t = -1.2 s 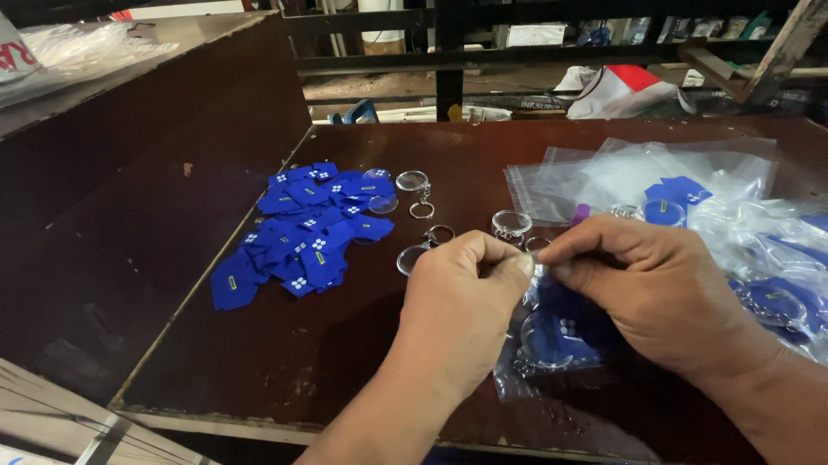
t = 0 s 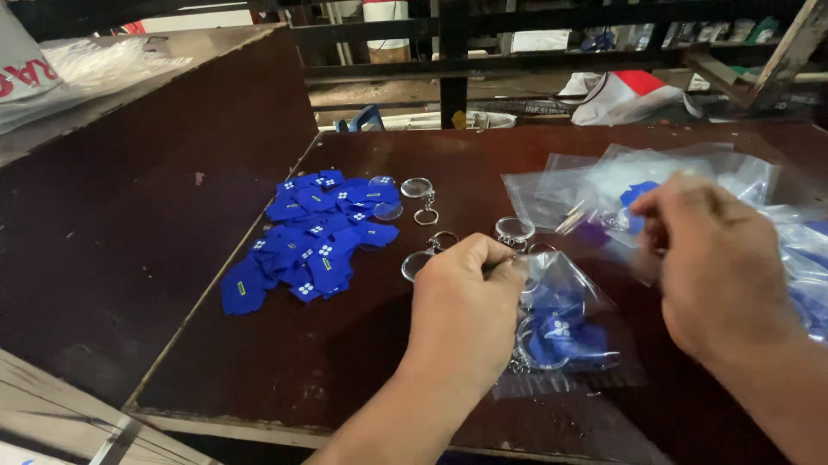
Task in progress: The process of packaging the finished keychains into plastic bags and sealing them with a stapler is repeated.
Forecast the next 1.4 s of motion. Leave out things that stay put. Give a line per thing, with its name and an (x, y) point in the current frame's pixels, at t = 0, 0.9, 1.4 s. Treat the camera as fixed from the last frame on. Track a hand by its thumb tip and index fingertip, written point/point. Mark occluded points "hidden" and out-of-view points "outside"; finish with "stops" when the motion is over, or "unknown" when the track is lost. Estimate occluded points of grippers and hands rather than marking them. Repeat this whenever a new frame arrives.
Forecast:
clear plastic bag of blue keychains: (563, 328) (583, 333) (604, 330)
purple stapler: (594, 235) (568, 193) (574, 195)
left hand: (521, 263)/(524, 285) (525, 291)/(532, 293) (536, 283)/(553, 259)
right hand: (668, 185)/(640, 219) (586, 150)/(561, 196) (594, 142)/(580, 213)

